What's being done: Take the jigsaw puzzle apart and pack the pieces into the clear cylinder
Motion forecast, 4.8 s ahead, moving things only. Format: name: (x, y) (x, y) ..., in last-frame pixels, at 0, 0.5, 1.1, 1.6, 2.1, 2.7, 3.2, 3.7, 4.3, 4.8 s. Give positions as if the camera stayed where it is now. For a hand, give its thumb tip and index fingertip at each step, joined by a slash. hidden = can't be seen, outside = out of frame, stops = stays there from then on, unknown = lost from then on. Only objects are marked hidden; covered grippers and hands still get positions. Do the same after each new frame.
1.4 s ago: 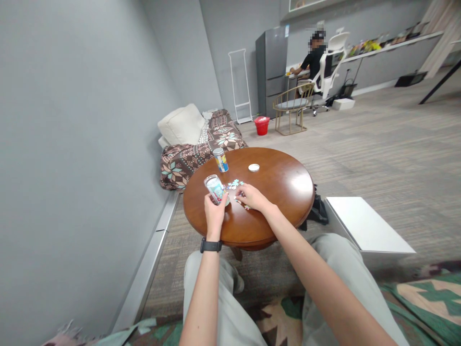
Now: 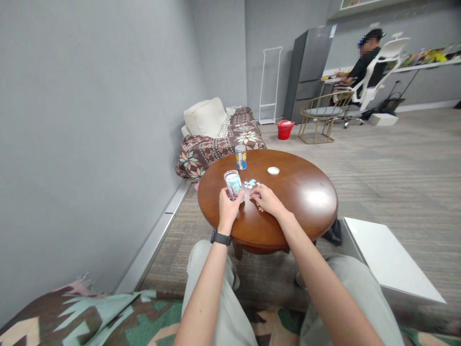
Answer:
clear plastic cylinder with pale label: (234, 185) (247, 190) (234, 183) (237, 185) stops
right hand: (252, 196)/(250, 197) (257, 180)/(259, 181) (266, 185)/(260, 181) (263, 210)/(263, 199) (262, 205)/(258, 202) (256, 210)/(257, 202) (254, 201)/(256, 200) (257, 198)/(258, 202) (264, 205)/(259, 204) (260, 207)/(255, 205)

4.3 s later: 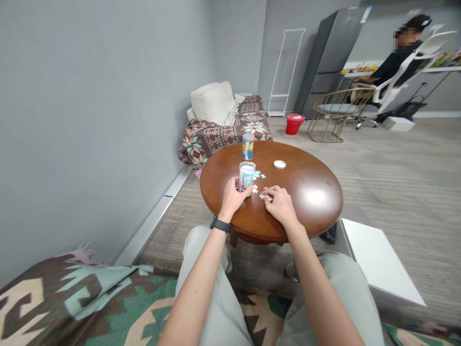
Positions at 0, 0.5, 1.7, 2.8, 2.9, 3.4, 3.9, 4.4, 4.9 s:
right hand: (266, 198)/(261, 196) (263, 199)/(257, 197) (263, 173)/(259, 173) (265, 195)/(265, 198) (265, 195)/(265, 198) (265, 196)/(263, 198) (257, 197)/(250, 186) (258, 196)/(253, 194) (260, 197)/(256, 196)

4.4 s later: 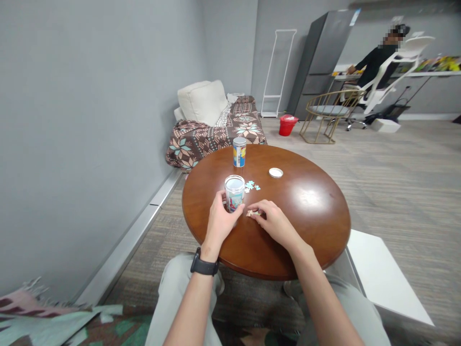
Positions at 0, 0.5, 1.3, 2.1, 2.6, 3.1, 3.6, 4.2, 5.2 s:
bunch of multicolored jigsaw pieces: (254, 212) (255, 215) (247, 223) (253, 220) (251, 223) (248, 223) (243, 227) (243, 226) (248, 225)
right hand: (253, 214)/(246, 211) (254, 215)/(249, 214) (247, 226)/(246, 226) (248, 222)/(250, 215) (248, 227)/(249, 220) (251, 222)/(250, 224) (250, 224)/(243, 222) (253, 227)/(242, 226) (247, 228)/(243, 227)

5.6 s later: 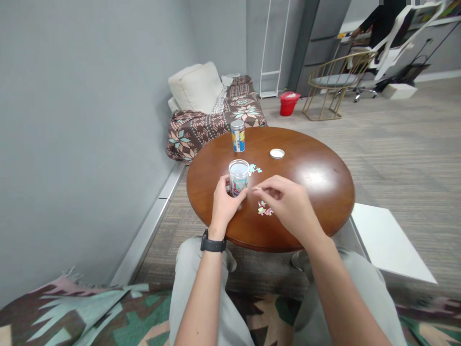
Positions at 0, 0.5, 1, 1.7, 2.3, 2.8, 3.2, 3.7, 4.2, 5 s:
clear plastic cylinder with pale label: (239, 178) (254, 187) (255, 187) (245, 180) (246, 180) (247, 180) (248, 180) (255, 188) (248, 182) (256, 190)
bunch of multicolored jigsaw pieces: (264, 209) (264, 209) (264, 209) (263, 206) (266, 206) (265, 205) (269, 204) (276, 210) (273, 210) (268, 186)
left hand: (246, 190)/(235, 179) (255, 199)/(252, 180) (257, 201)/(252, 180) (253, 193)/(243, 182) (254, 194)/(244, 183) (254, 195)/(244, 183) (255, 196)/(245, 182) (260, 202)/(254, 182) (255, 197)/(245, 182) (256, 199)/(253, 182)
right hand: (256, 193)/(254, 195) (267, 184)/(260, 176) (277, 182)/(270, 169) (262, 210)/(260, 207) (265, 208)/(263, 208) (266, 207)/(262, 206) (269, 201)/(265, 204) (269, 183)/(270, 181) (274, 210)/(270, 207) (275, 186)/(272, 188)

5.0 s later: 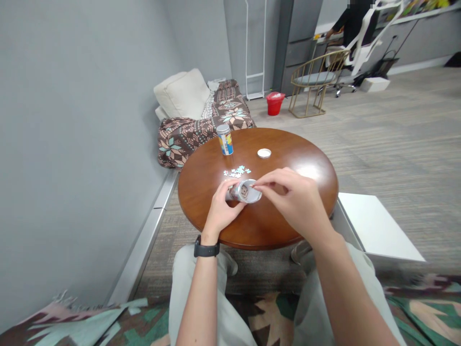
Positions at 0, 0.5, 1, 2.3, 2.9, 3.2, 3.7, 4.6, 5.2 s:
clear plastic cylinder with pale label: (245, 191) (251, 189) (269, 173) (268, 171) (267, 173) (266, 173) (262, 176) stops
bunch of light blue and white jigsaw pieces: (238, 171) (238, 171) (238, 171) (246, 174) (246, 179) (232, 166) (275, 147) (268, 158) hidden
left hand: (245, 200)/(241, 184) (252, 208)/(251, 191) (242, 198)/(239, 186) (245, 175)/(245, 175) (245, 173)/(242, 181) (236, 160)/(235, 174) (287, 141)/(269, 156) (276, 154)/(264, 163) (286, 142)/(273, 156)
right hand: (259, 186)/(256, 189) (251, 198)/(253, 168) (266, 184)/(276, 160) (269, 184)/(276, 166) (267, 186)/(272, 168) (266, 187)/(271, 168) (263, 189)/(267, 169) stops

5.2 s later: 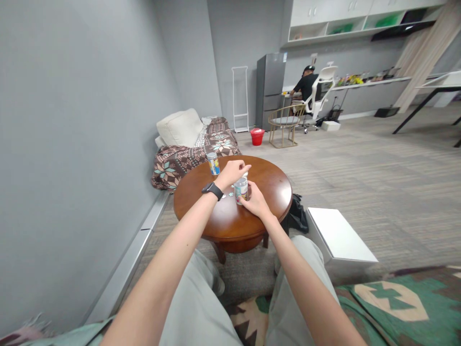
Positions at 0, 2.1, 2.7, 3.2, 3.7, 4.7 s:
right hand: (240, 198)/(243, 183) (238, 199)/(244, 189) (236, 201)/(241, 190) (246, 191)/(251, 177) (225, 202)/(226, 188) (229, 195)/(227, 187)

